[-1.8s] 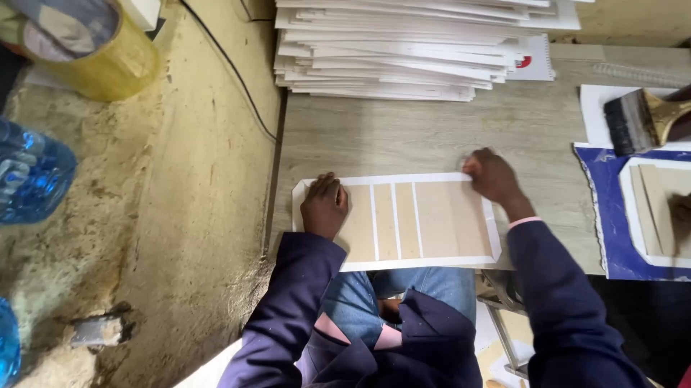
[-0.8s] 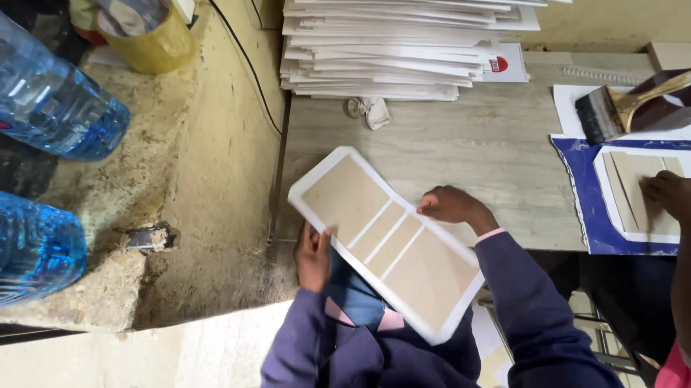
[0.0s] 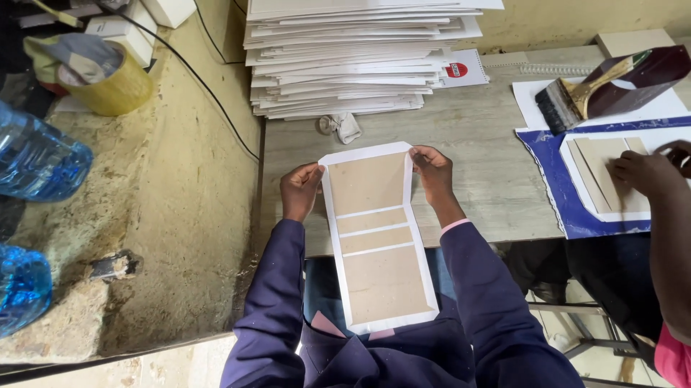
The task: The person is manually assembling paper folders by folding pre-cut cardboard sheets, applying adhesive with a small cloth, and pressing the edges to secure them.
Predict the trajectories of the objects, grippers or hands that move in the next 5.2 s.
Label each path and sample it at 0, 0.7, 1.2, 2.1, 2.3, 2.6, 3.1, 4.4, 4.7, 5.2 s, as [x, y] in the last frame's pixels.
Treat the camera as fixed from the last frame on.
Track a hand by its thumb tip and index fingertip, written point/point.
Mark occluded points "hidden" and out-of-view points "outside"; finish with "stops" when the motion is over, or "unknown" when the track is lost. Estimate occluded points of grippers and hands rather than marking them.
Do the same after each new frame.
white paper folder with brown cardboard panels: [375, 232] [375, 238] [374, 239] [372, 239] [372, 239] [372, 239] [372, 238] [379, 214] [378, 257] [381, 263]
small crumpled white cloth: [341, 126] [341, 126] [341, 126] [341, 126] [341, 126] [341, 126] [313, 156] hidden [410, 133] [410, 133]
left hand: [323, 168]/[321, 163] [321, 170]/[320, 166] [319, 177]/[321, 171] [337, 185]/[338, 177] [344, 179]/[339, 165] [338, 182]/[340, 172] [339, 186]/[339, 182] [301, 182]/[304, 175] [313, 187]/[320, 182] [322, 211]/[325, 204]
right hand: [413, 152]/[411, 147] [411, 157]/[405, 160] [409, 156]/[403, 159] [345, 179]/[351, 168] [345, 179]/[349, 178] [353, 176]/[371, 167] [324, 167]/[321, 166] [424, 163]/[436, 145] [400, 196]/[401, 193] [405, 188]/[402, 183]

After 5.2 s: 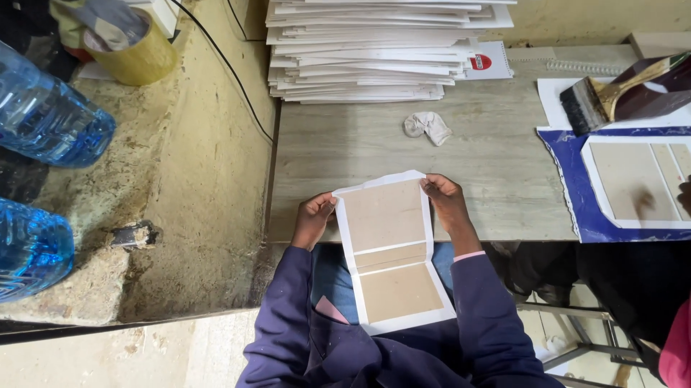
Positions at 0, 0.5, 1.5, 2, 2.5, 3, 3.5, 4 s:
white paper folder with brown cardboard panels: [390, 255] [391, 253] [400, 255] [404, 235] [386, 229] stops
small crumpled white cloth: [428, 126] [428, 126] [428, 126] [428, 126] [428, 126] [428, 126] [428, 126] [359, 154]
left hand: [334, 199]/[338, 193] [348, 184]/[348, 179] [347, 201]/[351, 194] [350, 151]/[356, 145] [342, 164]/[347, 157] [357, 167]/[358, 155] [356, 170]/[360, 157] [354, 172]/[360, 167]
right hand: [420, 182]/[418, 177] [433, 178]/[437, 177] [445, 178]/[439, 181] [452, 144]/[446, 144] [361, 168]/[371, 151] [366, 173]/[366, 167] [382, 166]/[393, 170] [364, 160]/[364, 161]

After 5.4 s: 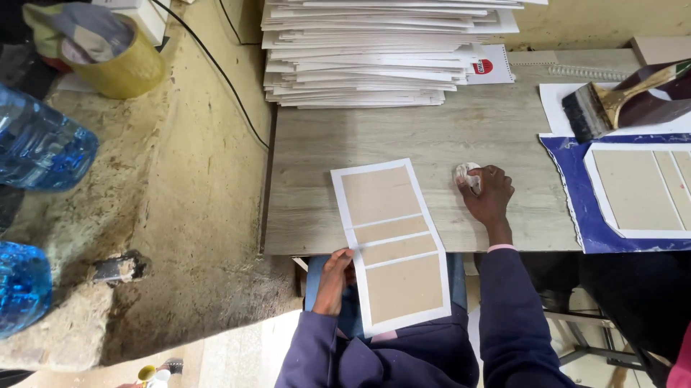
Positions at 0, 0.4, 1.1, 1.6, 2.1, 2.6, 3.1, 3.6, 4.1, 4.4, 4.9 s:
white paper folder with brown cardboard panels: [392, 239] [380, 192] [390, 181] [386, 180] [385, 183] [387, 185] [385, 183] [384, 186] [386, 185] [384, 187] [375, 192]
small crumpled white cloth: [466, 177] [471, 181] [437, 195] [397, 143] [394, 207] [380, 155] [369, 200] [361, 186] [378, 206] [447, 175] [377, 178]
left hand: [349, 251]/[353, 251] [381, 199]/[366, 160] [380, 183]/[370, 162] [380, 184]/[371, 166] [375, 188]/[369, 171] [367, 187]/[365, 171] [351, 186]/[345, 167] [347, 185]/[344, 169] [349, 186]/[346, 168] [347, 186]/[345, 169] [358, 211]/[356, 190]
right hand: [460, 183]/[471, 174] [461, 186]/[474, 177] [434, 199]/[436, 193] [403, 147]/[404, 148] [401, 215]/[402, 215] [383, 159]/[383, 158] [373, 207]/[372, 207] [365, 191]/[368, 194] [380, 212]/[381, 215] [449, 182]/[449, 181] [379, 185]/[377, 186]

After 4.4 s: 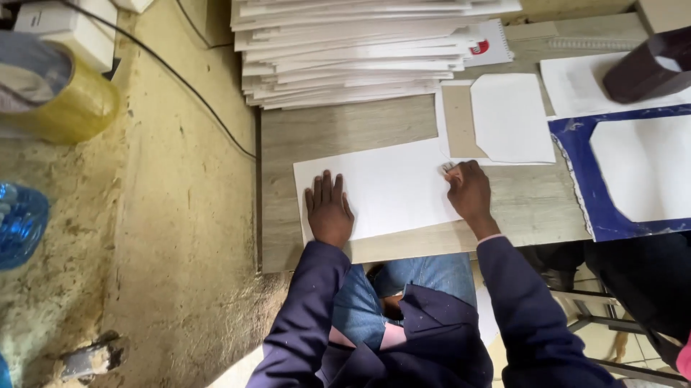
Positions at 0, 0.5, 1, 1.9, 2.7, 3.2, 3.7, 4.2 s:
white paper folder with brown cardboard panels: [383, 192] [374, 199] [372, 201] [372, 210] [376, 206] stops
small crumpled white cloth: [448, 171] [375, 184] [305, 192] [435, 182] [336, 231] [327, 227] [403, 154] [329, 240]
left hand: [343, 194]/[340, 175] [358, 221]/[354, 198] [359, 230]/[355, 213] [408, 223]/[402, 199] [411, 224]/[411, 202] [409, 230]/[410, 204] [367, 224]/[363, 196] [319, 205]/[316, 185]
right hand: [451, 177]/[451, 177] [377, 188]/[375, 190] [308, 198]/[308, 196] [436, 185]/[438, 185] [349, 190]/[345, 190] [328, 241]/[326, 239] [408, 163]/[402, 159] [333, 250]/[330, 247]

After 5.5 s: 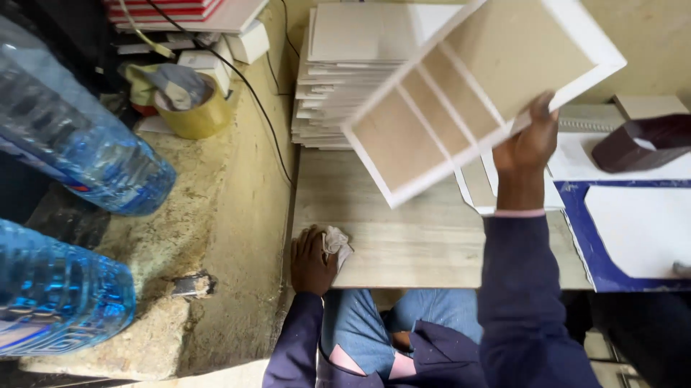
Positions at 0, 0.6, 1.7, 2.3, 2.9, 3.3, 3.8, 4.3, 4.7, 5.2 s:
white paper folder with brown cardboard panels: [459, 97] [414, 47] [414, 47] [414, 47] [414, 47] hidden hidden hidden hidden hidden
small crumpled white cloth: [337, 244] [337, 249] [395, 174] [407, 174] stops
white paper folder with brown cardboard panels: [486, 181] [504, 175] [460, 245] [397, 281] [423, 264] [408, 266] [401, 248] stops
left hand: [334, 253]/[323, 234] [331, 256]/[323, 234] [397, 207]/[379, 210] [372, 280]/[364, 279] [378, 246]/[367, 239] [343, 237]/[335, 218] [341, 210]/[338, 203] [348, 213]/[350, 202] [399, 225]/[397, 211] [399, 227]/[393, 202]
right hand: [548, 87]/[544, 67] [502, 154]/[509, 149] [508, 265]/[502, 262] [447, 283]/[440, 266] [492, 235]/[455, 234] [504, 229]/[488, 234] [465, 213]/[465, 206] [419, 217]/[425, 202] [402, 226]/[408, 203] [402, 223]/[407, 218]

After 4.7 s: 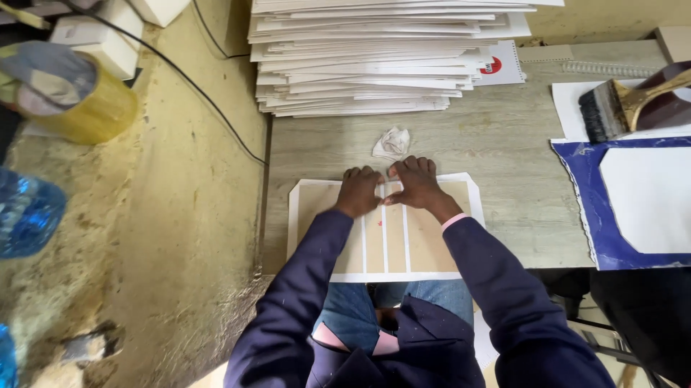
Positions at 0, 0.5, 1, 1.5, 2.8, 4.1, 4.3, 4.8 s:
small crumpled white cloth: [392, 143] [392, 143] [392, 143] [392, 143] [453, 180] [460, 174] [437, 140] [437, 140]
white paper folder with brown cardboard panels: [384, 228] [386, 231] [383, 231] [383, 230] [383, 231] [384, 233] [384, 233] [361, 265]
left hand: [382, 201]/[380, 185] [379, 207]/[372, 179] [361, 206]/[367, 194] [335, 199]/[337, 188] [328, 202]/[328, 188] [358, 270]/[347, 281] [374, 323]/[374, 305] [313, 252]/[299, 242]
right hand: [385, 203]/[392, 176] [385, 201]/[391, 194] [388, 201]/[403, 185] [399, 200]/[423, 179] [459, 187]/[458, 189] [461, 180]/[461, 175] [452, 170]/[453, 153] [352, 229]/[343, 172]

